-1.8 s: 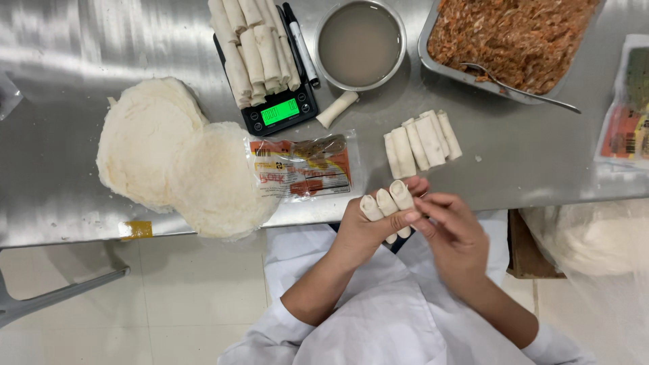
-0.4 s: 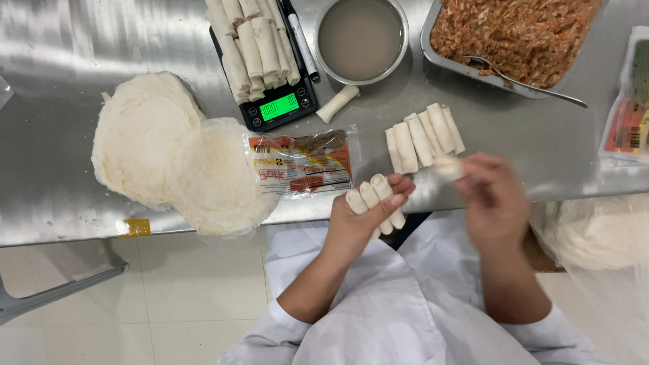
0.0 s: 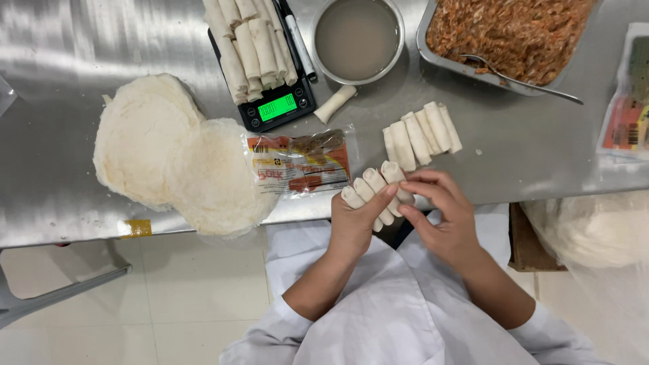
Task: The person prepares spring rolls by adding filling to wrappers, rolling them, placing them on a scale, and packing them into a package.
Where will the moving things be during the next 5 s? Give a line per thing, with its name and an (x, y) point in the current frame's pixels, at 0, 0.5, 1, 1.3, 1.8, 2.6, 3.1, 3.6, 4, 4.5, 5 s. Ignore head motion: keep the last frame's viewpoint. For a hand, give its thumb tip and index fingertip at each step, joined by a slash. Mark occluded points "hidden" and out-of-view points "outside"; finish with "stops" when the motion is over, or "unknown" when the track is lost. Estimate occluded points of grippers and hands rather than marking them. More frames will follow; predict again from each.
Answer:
printed clear plastic package: (299, 162) (299, 162) (299, 162) (299, 162) (299, 162) (304, 166) (335, 171) (379, 192) (366, 194) (353, 186) (354, 187)
bunch of spring rolls: (375, 195) (376, 201) (372, 195) (378, 212) (384, 199) (387, 188) (361, 182) (362, 176) (345, 180) (338, 173) (338, 170)
left hand: (393, 189)/(388, 205) (407, 197)/(393, 207) (396, 185)/(394, 186) (398, 204)/(391, 206) (400, 189)/(398, 182) (351, 167)/(353, 163) (386, 206)/(388, 195) (365, 232)/(366, 230) (319, 199)/(326, 210) (389, 230)/(387, 228) (324, 187)/(323, 197)
right hand: (402, 204)/(402, 185) (404, 209)/(404, 191) (428, 169)/(434, 145) (424, 203)/(427, 186) (409, 208)/(411, 178) (387, 219)/(408, 170) (383, 226)/(394, 178) (376, 212)/(378, 189) (365, 203)/(365, 186) (368, 235)/(370, 192) (355, 217)/(348, 193)

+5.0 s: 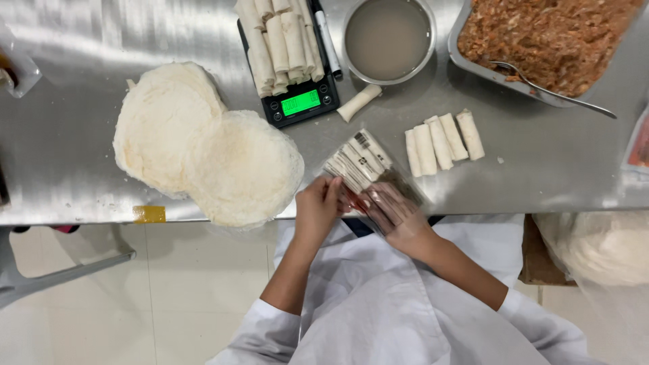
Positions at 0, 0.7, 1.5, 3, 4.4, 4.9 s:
printed clear plastic package: (373, 182) (362, 173) (367, 182) (376, 179) (363, 179) (363, 179)
bunch of spring rolls: (358, 164) (352, 163) (352, 163) (353, 163) (342, 164) (342, 164)
left hand: (342, 181)/(340, 191) (434, 172)/(418, 123) (362, 217)/(370, 234) (363, 205)/(377, 183) (420, 151)/(395, 123) (425, 149)/(412, 123)
right hand: (371, 212)/(366, 189) (448, 186)/(459, 163) (416, 239)/(401, 224) (392, 199)/(384, 177) (429, 164)/(443, 138) (425, 159)/(441, 133)

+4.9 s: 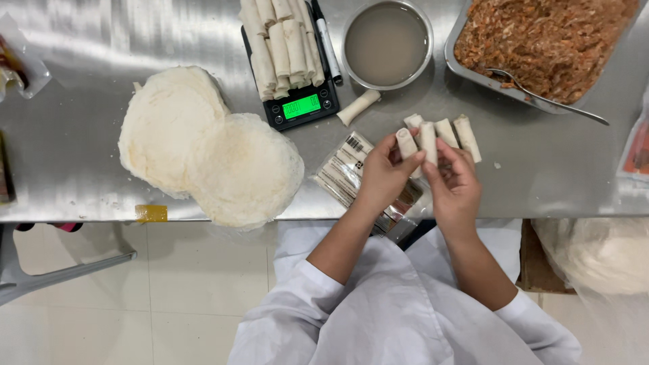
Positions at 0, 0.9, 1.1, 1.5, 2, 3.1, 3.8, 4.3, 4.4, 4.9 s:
small bunch of spring rolls: (418, 146) (451, 160) (454, 162) (449, 161) (450, 161) (448, 161) (449, 162) (451, 161) (453, 161) (447, 160)
left hand: (424, 154)/(412, 130) (100, 168)/(95, 156) (65, 174)/(49, 147) (51, 142)/(39, 110) (49, 130)/(44, 98) (61, 155)/(58, 113) (56, 146)/(65, 106) (55, 141)/(47, 117) (55, 138)/(52, 115) (67, 153)/(62, 113)
right hand: (425, 164)/(440, 140) (450, 173)/(466, 152) (452, 176)/(477, 154) (443, 173)/(465, 150) (442, 173)/(464, 150) (442, 174)/(459, 151) (444, 175)/(462, 150) (446, 175)/(463, 150) (447, 175)/(464, 150) (441, 173)/(458, 148)

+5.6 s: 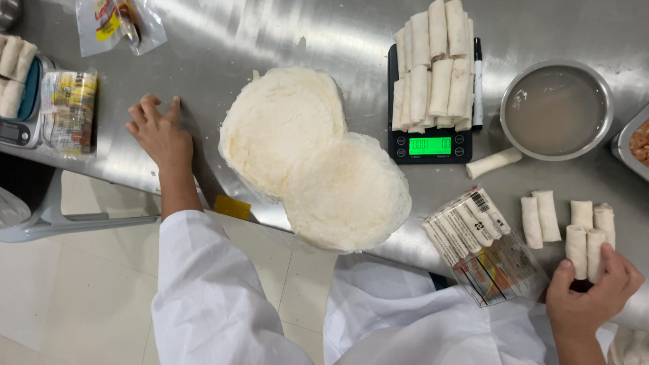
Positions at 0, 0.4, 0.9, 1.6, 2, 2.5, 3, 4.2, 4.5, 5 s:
left hand: (166, 129)/(178, 100) (169, 98)/(184, 75) (182, 93)/(196, 64) (188, 112)/(202, 89) (192, 85)/(202, 87) (192, 112)/(210, 88) (200, 106)/(216, 77) (189, 145)/(207, 106) (212, 109)/(237, 83) (218, 104)/(244, 78)

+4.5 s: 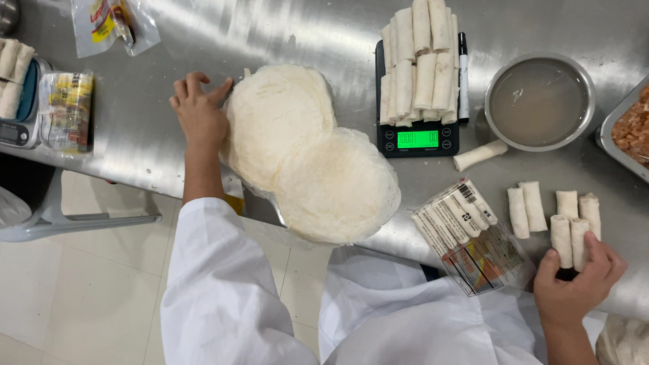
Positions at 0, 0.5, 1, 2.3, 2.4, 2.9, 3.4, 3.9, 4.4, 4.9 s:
small bunch of spring rolls: (571, 242) (571, 242) (573, 243) (558, 267) (554, 266) (515, 240) (532, 270) (533, 283) (538, 277) (518, 252)
single spring roll: (590, 213) (590, 213) (590, 213) (590, 213) (590, 213) (605, 216) (537, 256) (551, 266) (539, 259) (512, 239)
left hand: (206, 105)/(230, 80) (212, 101)/(236, 75) (209, 112)/(204, 53) (561, 268)/(569, 261) (556, 270)/(558, 260) (536, 220)/(550, 225) (577, 264)/(570, 247) (577, 289)/(576, 267) (583, 275)/(568, 265) (554, 249)/(548, 239)
right hand: (558, 252)/(592, 236) (558, 253)/(592, 236) (560, 251)/(594, 237) (560, 292)/(597, 272) (542, 291)/(587, 272) (623, 239)/(640, 222) (558, 289)/(574, 268) (582, 294)/(594, 276) (559, 294)/(579, 275) (587, 259)/(592, 248)

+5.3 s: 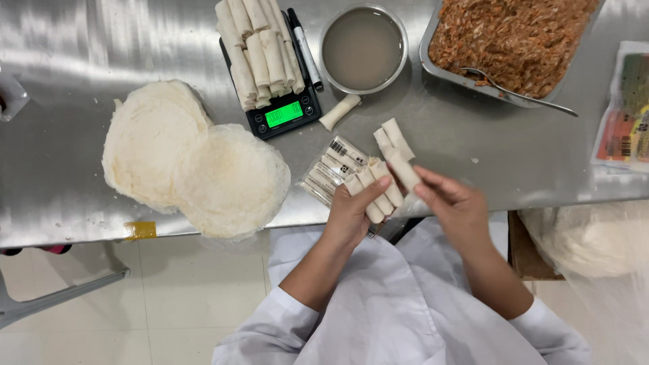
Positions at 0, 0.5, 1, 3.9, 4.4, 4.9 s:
small bunch of spring rolls: (373, 191) (347, 177) (370, 201) (449, 140) (475, 142) (473, 144)
single spring roll: (386, 184) (353, 174) (372, 201) hidden hidden hidden
single spring roll: (404, 170) (362, 165) (383, 194) hidden hidden hidden
left hand: (394, 167)/(394, 175) (370, 162)/(364, 161) (380, 196)/(376, 191) (20, 186)/(22, 174) (24, 199)/(24, 193) (37, 174)/(40, 168)
right hand: (415, 184)/(418, 166) (412, 160)/(410, 147) (405, 192)/(403, 178) (455, 145)/(457, 131) (481, 169)/(483, 156) (479, 163)/(479, 165)

